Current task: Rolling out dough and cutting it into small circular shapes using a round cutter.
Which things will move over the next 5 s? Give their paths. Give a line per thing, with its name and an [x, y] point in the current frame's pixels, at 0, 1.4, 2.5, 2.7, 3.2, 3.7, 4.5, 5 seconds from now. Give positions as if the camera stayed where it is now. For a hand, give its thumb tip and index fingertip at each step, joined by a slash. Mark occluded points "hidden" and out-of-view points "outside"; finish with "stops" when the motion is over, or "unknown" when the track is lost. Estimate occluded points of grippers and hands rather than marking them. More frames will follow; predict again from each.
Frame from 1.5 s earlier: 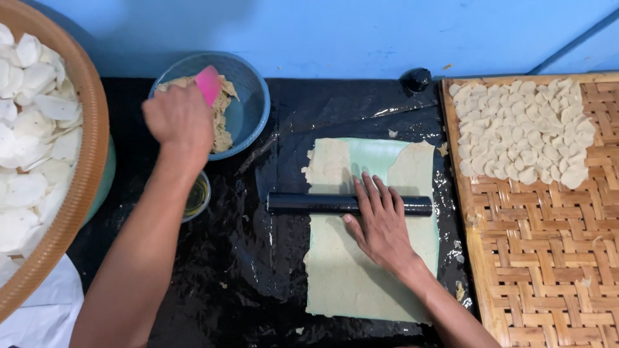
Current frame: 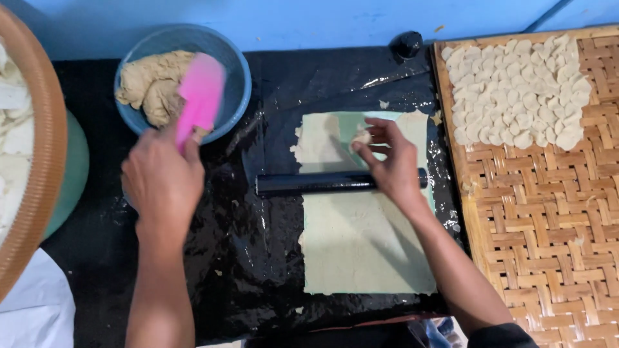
black rolling pin: [340, 182] [332, 209] [335, 163] [335, 167] [334, 165] [343, 162] [340, 190] [342, 184]
small lump of dough: [362, 138] [361, 167] hidden hidden hidden hidden hidden hidden
left hand: [193, 141]/[181, 120] [330, 224]/[332, 205] [338, 174]/[348, 148] [337, 178]/[348, 151] [349, 149]/[332, 121] [359, 162]/[345, 145] [348, 213]/[347, 181] [359, 176]/[336, 148]
right hand: [355, 145]/[366, 123] [370, 169]/[376, 157] [388, 155]/[397, 140] [385, 161]/[397, 127] [381, 138]/[389, 110] [384, 126]/[389, 134] [379, 196]/[393, 160] [374, 172]/[386, 139]

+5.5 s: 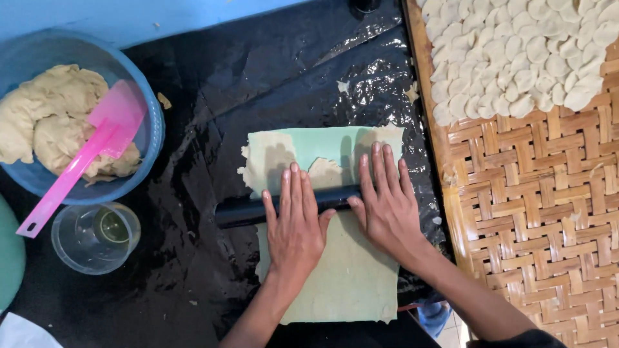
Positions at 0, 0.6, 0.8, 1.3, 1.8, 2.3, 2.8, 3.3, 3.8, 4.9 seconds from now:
black rolling pin: [311, 203] [311, 195] [308, 182] [308, 175] [314, 177] [321, 189] [317, 157] [317, 140] [328, 161] [328, 110]
left hand: [332, 208]/[302, 173] [332, 193]/[300, 155] [331, 172]/[297, 134] [333, 178]/[298, 137] [316, 208]/[313, 175] [323, 215]/[322, 190] [336, 148]/[307, 109] [329, 98]/[309, 64] [321, 189]/[315, 157] [311, 149]/[306, 110]
right hand: [350, 199]/[365, 156] [346, 185]/[363, 142] [344, 160]/[360, 116] [343, 166]/[362, 120] [342, 152]/[335, 111] [356, 171]/[352, 135] [348, 150]/[364, 106] [361, 67]/[386, 29] [353, 163]/[359, 139] [369, 37]/[374, 21]

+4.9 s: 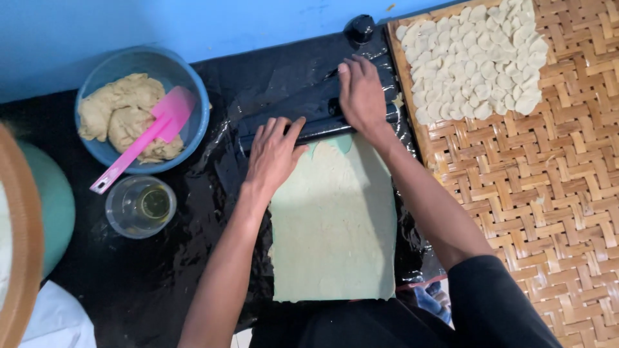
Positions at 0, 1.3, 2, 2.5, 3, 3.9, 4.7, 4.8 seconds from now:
pink spatula: [149, 136] [151, 137] hidden hidden [127, 97] [156, 104] [156, 113] [155, 118]
black rolling pin: [319, 128] [230, 156] stops
small lump of dough: hidden hidden hidden hidden hidden [178, 73] [186, 88] [187, 90]
left hand: [306, 150]/[301, 118] [138, 132]/[132, 127] [148, 98]/[154, 107] [152, 79]/[154, 85] [125, 104]/[112, 102] [159, 114]/[156, 117] [157, 120]/[156, 126] [157, 127]/[157, 128]
right hand: [344, 67]/[348, 61] [288, 129]/[276, 114] [194, 145]/[186, 125] [199, 143]/[189, 124] [198, 145]/[189, 129] [200, 144]/[192, 130] [202, 146]/[185, 126] [200, 146]/[184, 126]

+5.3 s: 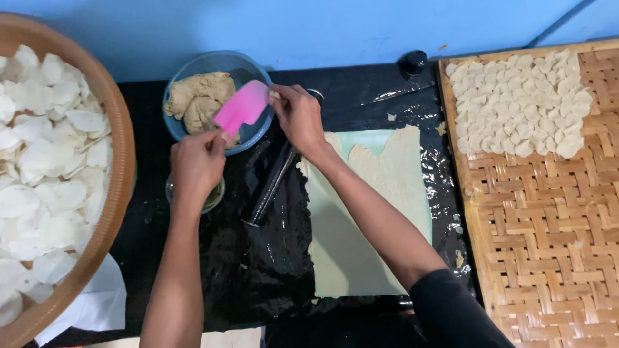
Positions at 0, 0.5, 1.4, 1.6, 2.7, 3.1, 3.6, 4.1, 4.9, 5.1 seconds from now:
black rolling pin: [283, 158] [283, 158] [334, 142] [349, 142] [351, 127] [350, 139] [345, 164] [343, 149] [349, 114] [350, 113]
small lump of dough: [274, 96] [369, 142] [379, 144] hidden hidden hidden hidden hidden hidden hidden
left hand: [224, 134]/[221, 130] [263, 151]/[253, 137] [320, 162]/[320, 133] [327, 151]/[341, 129] [359, 129]/[348, 107] [354, 152]/[354, 126] [357, 182]/[346, 150] [364, 151]/[344, 120] [365, 89]/[352, 66] [354, 117]/[348, 105]
right hand: [271, 99]/[272, 83] [374, 145]/[370, 136] [403, 159]/[396, 146] [412, 137]/[413, 124] [393, 85]/[396, 85] [386, 120]/[392, 108] [380, 166]/[396, 135] [376, 141]/[394, 112] [382, 80]/[393, 81] [387, 69]/[395, 74]

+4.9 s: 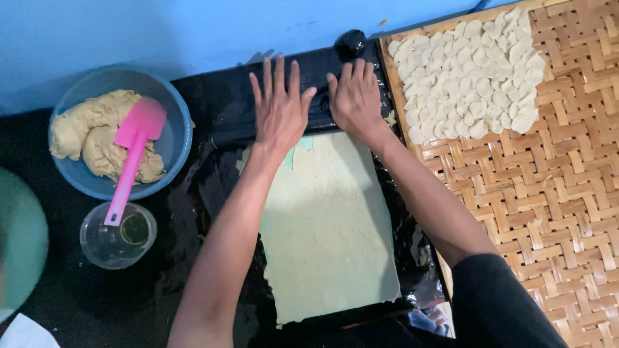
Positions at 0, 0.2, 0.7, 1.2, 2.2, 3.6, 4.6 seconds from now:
pink spatula: [134, 155] [134, 155] [134, 155] [127, 162] [212, 222] [230, 159] [234, 157]
black rolling pin: [298, 122] [298, 121] [283, 106] [256, 119] stops
left hand: [311, 92]/[292, 65] [303, 127]/[295, 111] [261, 75]/[249, 85] [142, 172]/[112, 165] [218, 249]/[215, 239] [212, 169]/[224, 154] [223, 164]/[230, 152]
right hand: [329, 77]/[343, 76] [333, 63]/[344, 67] [360, 110]/[369, 111] [358, 127]/[361, 125] [282, 142]/[273, 122] [290, 124]/[270, 124] [289, 122]/[270, 122]

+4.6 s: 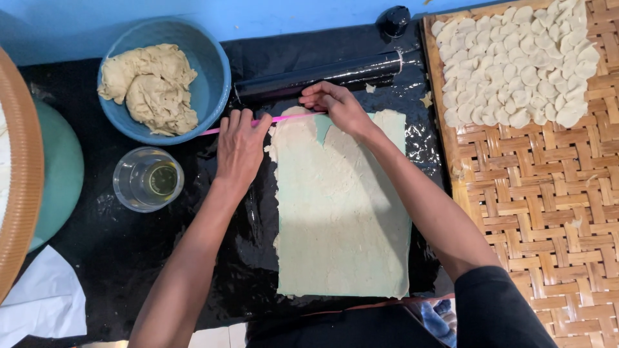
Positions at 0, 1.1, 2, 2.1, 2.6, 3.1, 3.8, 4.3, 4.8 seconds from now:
pink spatula: [269, 121] [268, 163] [271, 183] [273, 183] [274, 200] [269, 208] [269, 253] [265, 259] [245, 203]
left hand: [256, 129]/[263, 118] [266, 168]/[260, 173] [268, 184]/[263, 191] [271, 185]/[265, 192] [272, 202]/[269, 210] [267, 212]/[265, 220] [264, 256]/[262, 265] [265, 266]/[259, 274] [240, 206]/[239, 215]
right hand: [323, 96]/[305, 95] [315, 116]/[305, 104] [316, 118]/[306, 106] [316, 118]/[306, 106] [316, 118]/[306, 106] [317, 116]/[307, 104] [318, 113]/[308, 102] [317, 112]/[308, 102] [319, 108]/[307, 101]

